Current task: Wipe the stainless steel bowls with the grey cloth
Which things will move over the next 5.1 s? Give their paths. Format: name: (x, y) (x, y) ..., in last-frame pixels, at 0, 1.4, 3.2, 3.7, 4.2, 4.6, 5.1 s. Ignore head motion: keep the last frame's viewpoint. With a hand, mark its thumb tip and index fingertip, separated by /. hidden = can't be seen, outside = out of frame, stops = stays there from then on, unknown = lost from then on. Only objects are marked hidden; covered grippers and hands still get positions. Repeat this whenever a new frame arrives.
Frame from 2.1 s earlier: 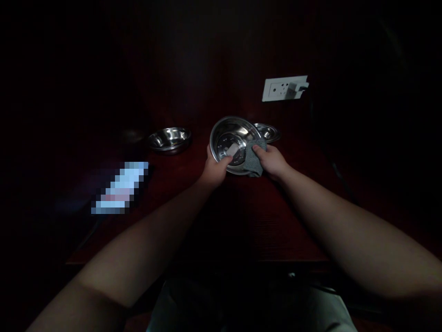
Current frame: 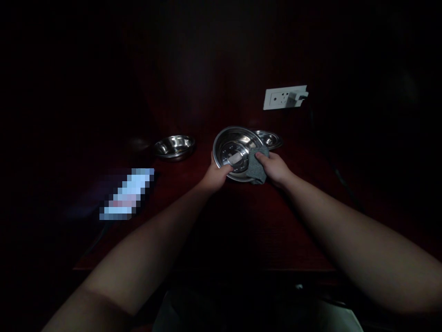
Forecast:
stainless steel bowl with white sticker: (238, 154) (237, 155) (239, 159) (239, 160) (238, 160) (239, 162) (242, 168)
left hand: (234, 168)/(225, 148) (235, 167)/(227, 150) (234, 172)/(232, 156) (234, 171)/(231, 158) (232, 171)/(230, 157) (230, 175)/(231, 164) (230, 179)/(234, 169)

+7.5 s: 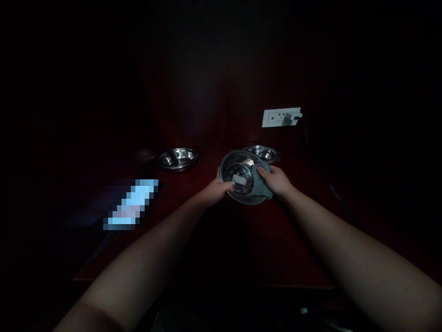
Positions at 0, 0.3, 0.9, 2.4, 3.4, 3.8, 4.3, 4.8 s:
stainless steel bowl with white sticker: (244, 177) (245, 178) (243, 173) (243, 175) (244, 179) (247, 189) (243, 170) (241, 171)
grey cloth: (261, 181) (261, 181) (259, 179) (259, 183) (260, 183) (265, 191) (259, 178) (259, 180)

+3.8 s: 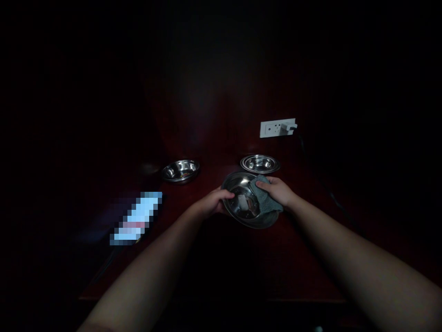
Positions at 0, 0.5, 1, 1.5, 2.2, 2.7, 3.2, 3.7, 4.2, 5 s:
stainless steel bowl with white sticker: (249, 199) (244, 181) (242, 181) (242, 181) (241, 182) (241, 182) (242, 183) (245, 185) (248, 191) (245, 179)
grey cloth: (267, 200) (260, 188) (260, 189) (259, 189) (260, 189) (260, 189) (260, 189) (263, 191) (264, 192) (261, 187)
left hand: (235, 196)/(239, 190) (238, 184)/(231, 173) (240, 194)/(229, 175) (240, 194)/(229, 176) (240, 194)/(229, 176) (239, 193)/(230, 176) (239, 191)/(231, 176) (238, 186)/(235, 177) (238, 187)/(239, 182) (235, 180)/(229, 172)
right hand: (255, 183)/(254, 184) (258, 175)/(257, 178) (257, 177)/(256, 179) (256, 178)/(255, 179) (256, 178)/(255, 179) (257, 179)/(255, 179) (257, 179)/(256, 180) (257, 180)/(257, 180) (257, 180)/(256, 181) (259, 175)/(258, 179)

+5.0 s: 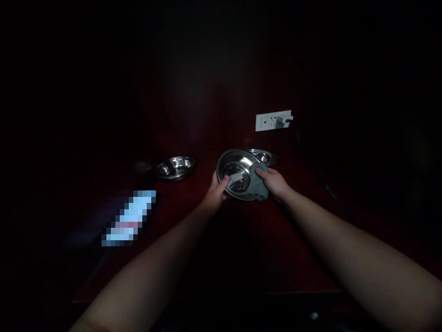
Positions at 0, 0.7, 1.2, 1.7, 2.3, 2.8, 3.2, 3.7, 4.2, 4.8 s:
stainless steel bowl with white sticker: (240, 174) (237, 182) (238, 174) (239, 175) (237, 175) (238, 175) (241, 177) (245, 178) stops
left hand: (230, 175)/(224, 167) (230, 193)/(229, 177) (234, 185)/(225, 166) (233, 191)/(234, 178) (232, 189)/(227, 171) (234, 189)/(223, 166) (234, 189)/(229, 166) (239, 189)/(232, 164) (243, 192)/(227, 166) (242, 195)/(229, 164)
right hand: (254, 169)/(254, 173) (251, 173)/(250, 176) (254, 168)/(252, 172) (256, 167)/(257, 170) (258, 168)/(258, 168) (257, 169)/(256, 168) (260, 168)/(258, 166) stops

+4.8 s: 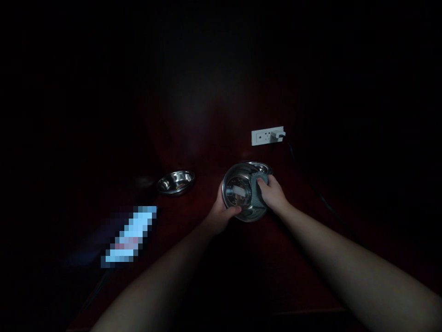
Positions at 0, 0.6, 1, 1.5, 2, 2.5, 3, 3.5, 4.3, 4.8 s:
left hand: (242, 209)/(229, 178) (243, 208)/(229, 178) (243, 207)/(229, 178) (238, 205)/(227, 183) (237, 206)/(228, 182) (237, 206)/(224, 180) (236, 198)/(222, 179) (240, 202)/(223, 179) (236, 209)/(231, 187) (239, 210)/(239, 191)
right hand: (259, 178)/(258, 178) (258, 184)/(259, 181) (257, 181)/(257, 180) (254, 182)/(256, 180) (254, 184)/(256, 180) (254, 185)/(256, 180) (252, 186)/(253, 181) (255, 183)/(254, 181) (257, 180)/(261, 179) (259, 178)/(265, 178)

